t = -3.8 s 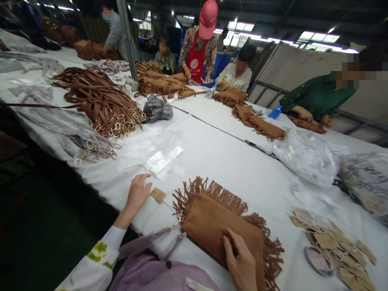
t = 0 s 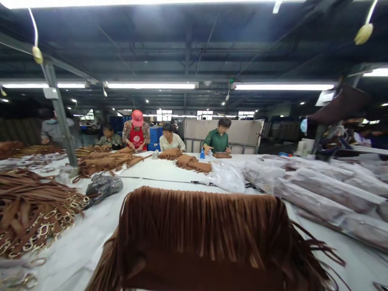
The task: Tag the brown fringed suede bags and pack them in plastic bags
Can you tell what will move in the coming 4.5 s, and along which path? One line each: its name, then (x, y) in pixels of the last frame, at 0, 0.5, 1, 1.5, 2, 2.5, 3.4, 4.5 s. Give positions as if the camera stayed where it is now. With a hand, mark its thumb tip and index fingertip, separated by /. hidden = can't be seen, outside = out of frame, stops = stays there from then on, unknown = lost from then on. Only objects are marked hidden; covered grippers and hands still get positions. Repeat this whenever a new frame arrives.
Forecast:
brown fringed suede bag: (203, 247) (201, 264) (198, 279) (205, 278) (200, 277) (198, 271) (197, 272) (200, 273)

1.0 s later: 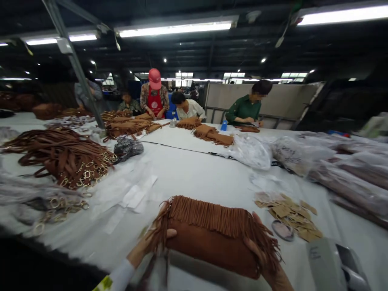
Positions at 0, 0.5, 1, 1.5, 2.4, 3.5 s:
brown fringed suede bag: (211, 237) (216, 235) (212, 234) (210, 230) (209, 229) (212, 231)
left hand: (173, 231)/(169, 206) (188, 215)/(187, 198) (199, 219)/(202, 211) (184, 213)/(186, 204) (190, 247)/(195, 242) (191, 242)/(195, 222)
right hand: (245, 236)/(243, 221) (240, 234)/(242, 217) (234, 228)/(235, 217) (235, 241)/(230, 229) (212, 249)/(207, 235) (212, 260)/(204, 253)

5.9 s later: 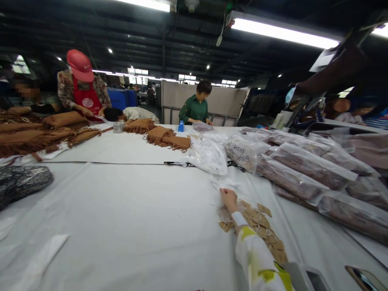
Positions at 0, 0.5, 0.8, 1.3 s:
small clear plastic sleeve: (218, 191) (222, 217) outside outside
right hand: (221, 183)/(222, 186) (227, 218)/(228, 220) outside outside

